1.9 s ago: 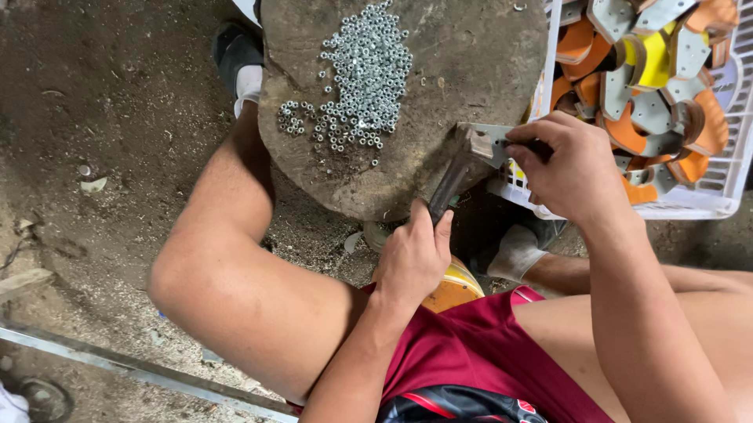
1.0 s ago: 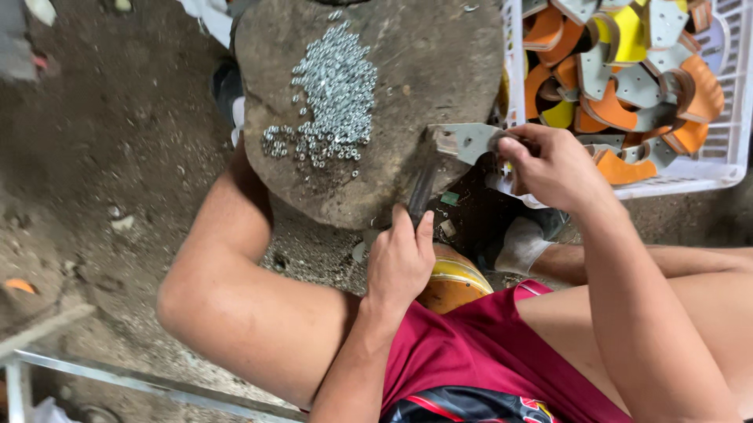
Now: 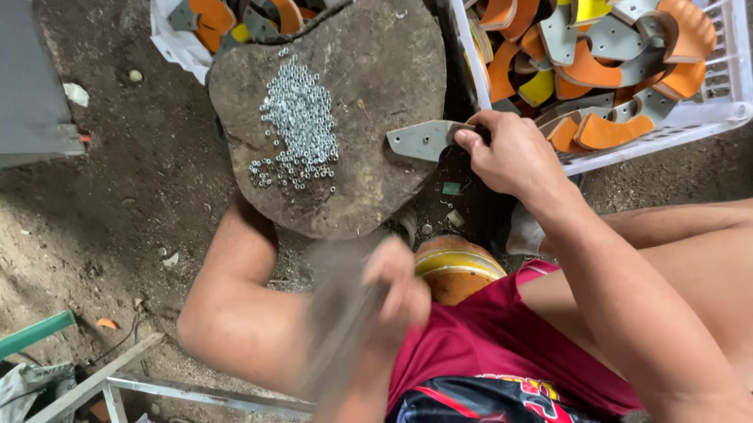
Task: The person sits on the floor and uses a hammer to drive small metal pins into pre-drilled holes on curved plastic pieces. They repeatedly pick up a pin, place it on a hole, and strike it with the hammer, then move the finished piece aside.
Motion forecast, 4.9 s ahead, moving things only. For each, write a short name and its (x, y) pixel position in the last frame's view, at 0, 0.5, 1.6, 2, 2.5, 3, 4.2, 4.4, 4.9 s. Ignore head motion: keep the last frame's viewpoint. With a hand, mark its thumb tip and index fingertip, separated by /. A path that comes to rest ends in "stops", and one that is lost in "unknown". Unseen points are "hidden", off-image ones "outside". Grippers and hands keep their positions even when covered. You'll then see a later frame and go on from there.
hammer with dark handle: (344, 305) (412, 180) (442, 177) (434, 174) (433, 177) (423, 179) (368, 179) (365, 195) (406, 196)
curved gray and brown piece: (438, 137) (444, 134) (470, 134) (470, 134) (470, 134) (449, 131) (435, 136) (438, 138) outside
left hand: (421, 261)/(414, 262) (418, 215)/(408, 224) (446, 228)/(439, 225) (428, 216)/(415, 223) (428, 217)/(413, 227) (421, 217)/(409, 224) (381, 216)/(378, 221) (379, 238)/(375, 240) (407, 231)/(398, 239)
right hand: (462, 137)/(469, 129) (473, 131)/(483, 126) (288, 169)/(288, 159) (414, 125)/(412, 112) (422, 130)/(420, 118) (445, 134)/(470, 121) (435, 135)/(461, 137) (447, 134)/(468, 132) outside

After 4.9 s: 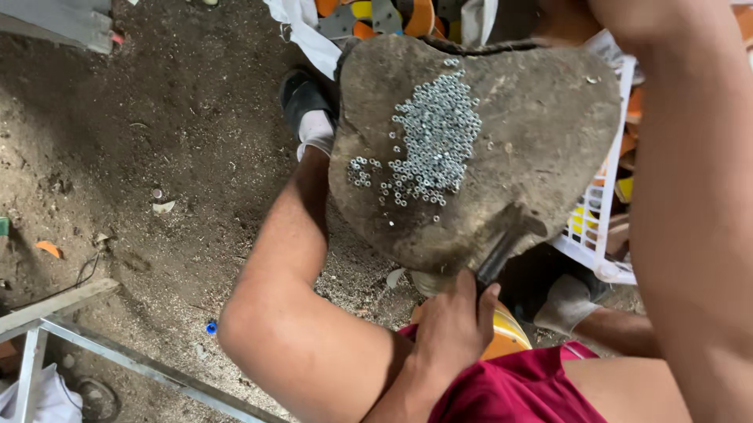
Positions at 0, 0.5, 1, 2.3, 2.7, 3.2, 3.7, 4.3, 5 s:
hammer with dark handle: (500, 250) (505, 246) (494, 242) (511, 241) (513, 261) (537, 237) (515, 241) (514, 241) (538, 252)
curved gray and yellow piece: hidden hidden hidden (579, 220) (590, 223) (590, 223) (571, 210) (565, 208) (568, 215)
left hand: (494, 287)/(472, 288) (498, 287)/(477, 288) (493, 279)/(474, 273) (506, 277)/(484, 269) (514, 279)/(487, 261) (511, 285)/(491, 264) (509, 279)/(485, 272) (505, 279)/(486, 274) (522, 333)/(506, 321)

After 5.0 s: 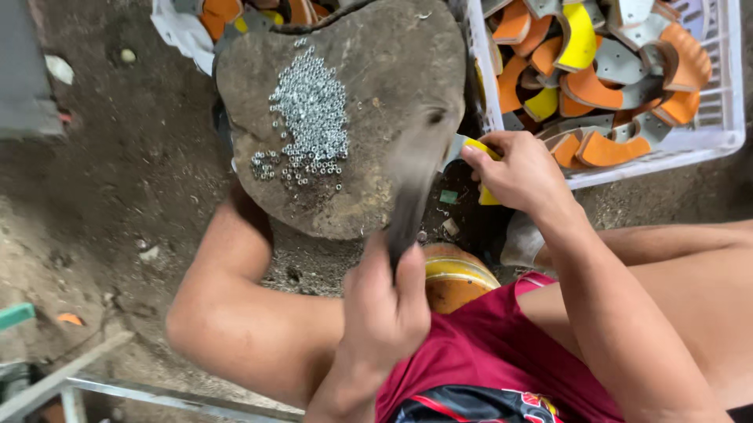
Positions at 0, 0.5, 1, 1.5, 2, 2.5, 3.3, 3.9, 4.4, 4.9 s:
hammer with dark handle: (414, 188) (400, 178) (400, 182) (425, 178) (421, 203) (424, 209) (417, 180) (414, 180) (411, 194) (405, 190)
curved gray and yellow piece: (464, 148) (460, 148) (461, 147) (428, 154) (428, 154) (428, 154) (450, 134) (448, 138) (455, 135) (455, 136)
left hand: (413, 265)/(407, 259) (409, 246)/(403, 240) (405, 225)/(395, 225) (424, 217)/(409, 224) (424, 217)/(412, 221) (426, 217)/(415, 221) (420, 217)/(406, 219) (417, 218)/(403, 218) (410, 251)/(405, 250) (411, 243)/(406, 243)
right hand: (466, 151)/(476, 153) (462, 148)/(476, 142) (463, 152)/(478, 147) (450, 130)/(456, 113) (353, 155)/(350, 146) (342, 160)/(340, 149) (452, 160)/(452, 146) (454, 157)/(452, 141) (465, 141)/(471, 138) (461, 141)/(473, 131)

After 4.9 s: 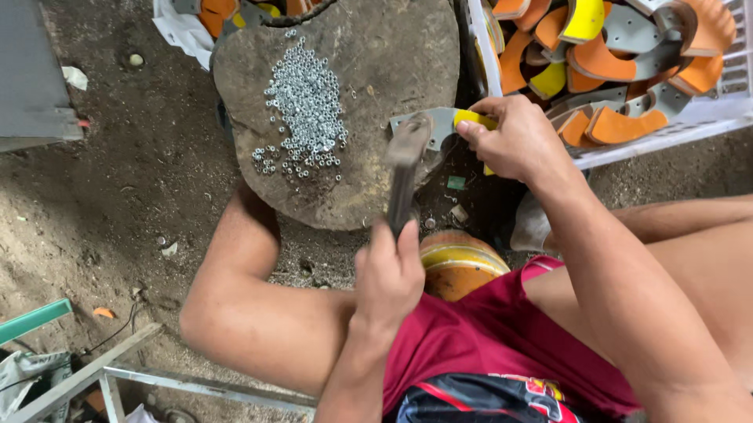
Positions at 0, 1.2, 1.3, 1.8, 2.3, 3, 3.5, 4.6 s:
hammer with dark handle: (404, 179) (417, 181) (410, 181) (420, 172) (430, 189) (434, 176) (431, 176) (304, 296)
curved gray and yellow piece: (453, 121) (452, 121) (451, 122) (442, 134) (442, 134) (442, 134) (442, 134) (445, 123)
left hand: (411, 231)/(407, 232) (417, 217)/(405, 217) (414, 221)/(407, 224) (424, 210)/(409, 214) (432, 210)/(420, 216) (428, 214)/(414, 221) (428, 215)/(415, 223) (387, 228)/(378, 229)
right hand: (460, 125)/(474, 114) (461, 126)/(469, 120) (461, 125)/(471, 118) (456, 109)/(465, 86) (356, 144)/(348, 137) (424, 119)/(421, 106) (420, 117)/(417, 100) (435, 128)/(475, 118)

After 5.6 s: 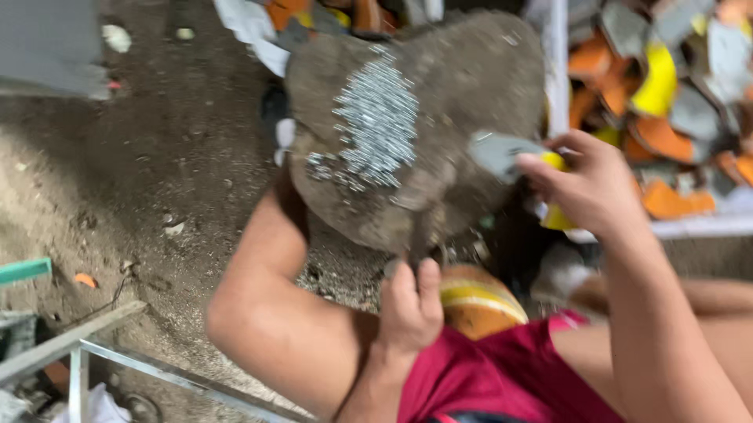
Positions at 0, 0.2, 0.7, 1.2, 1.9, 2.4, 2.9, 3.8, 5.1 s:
hammer with dark handle: (421, 223) (446, 226) (459, 223) (456, 221) (454, 222) (436, 210) (460, 202) (501, 190) (473, 205)
curved gray and yellow piece: (535, 161) (492, 39) hidden hidden hidden hidden hidden hidden hidden
curved gray and brown piece: hidden hidden hidden hidden (657, 145) (529, 157) (522, 165) (523, 172) (508, 158)
left hand: (432, 262)/(427, 262) (448, 264)/(439, 263) (457, 260)/(446, 269) (459, 258)/(448, 258) (459, 252)/(448, 251) (448, 249)/(444, 253) (465, 244)/(454, 254) (472, 249)/(456, 234) (468, 243)/(450, 242)
right hand: (519, 159)/(535, 151) (509, 49)/(515, 29) outside (626, 151)/(629, 142) (625, 140)/(636, 112) (589, 224)/(581, 206) (532, 197)/(552, 192) (392, 193)/(382, 179) (510, 165)/(504, 153)

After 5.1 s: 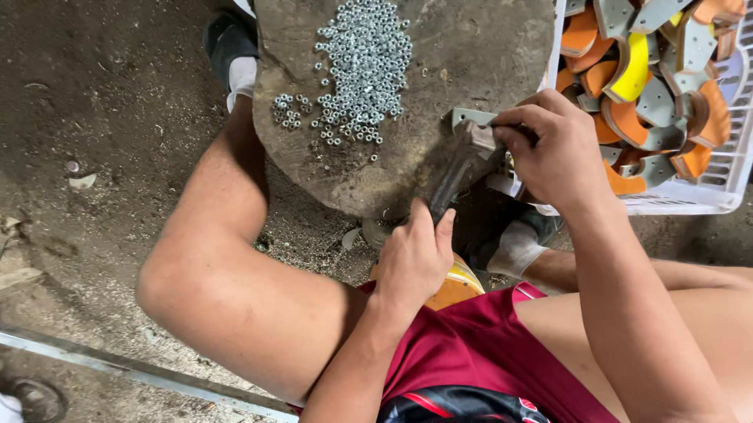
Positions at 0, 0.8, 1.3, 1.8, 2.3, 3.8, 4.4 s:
hammer with dark handle: (458, 173) (444, 170) (473, 163) (474, 169) (442, 163) (467, 178) (467, 166)
left hand: (451, 212)/(429, 211) (444, 214)/(425, 214) (482, 205)/(458, 201) (481, 225)/(461, 202) (441, 201)/(422, 211) (462, 206)/(443, 208) (455, 204)/(430, 202)
right hand: (502, 132)/(499, 118) (516, 141)/(523, 143) (516, 137)/(524, 141) (515, 138)/(521, 141) (519, 136)/(530, 133) (349, 108)/(329, 100) (513, 141)/(514, 126)

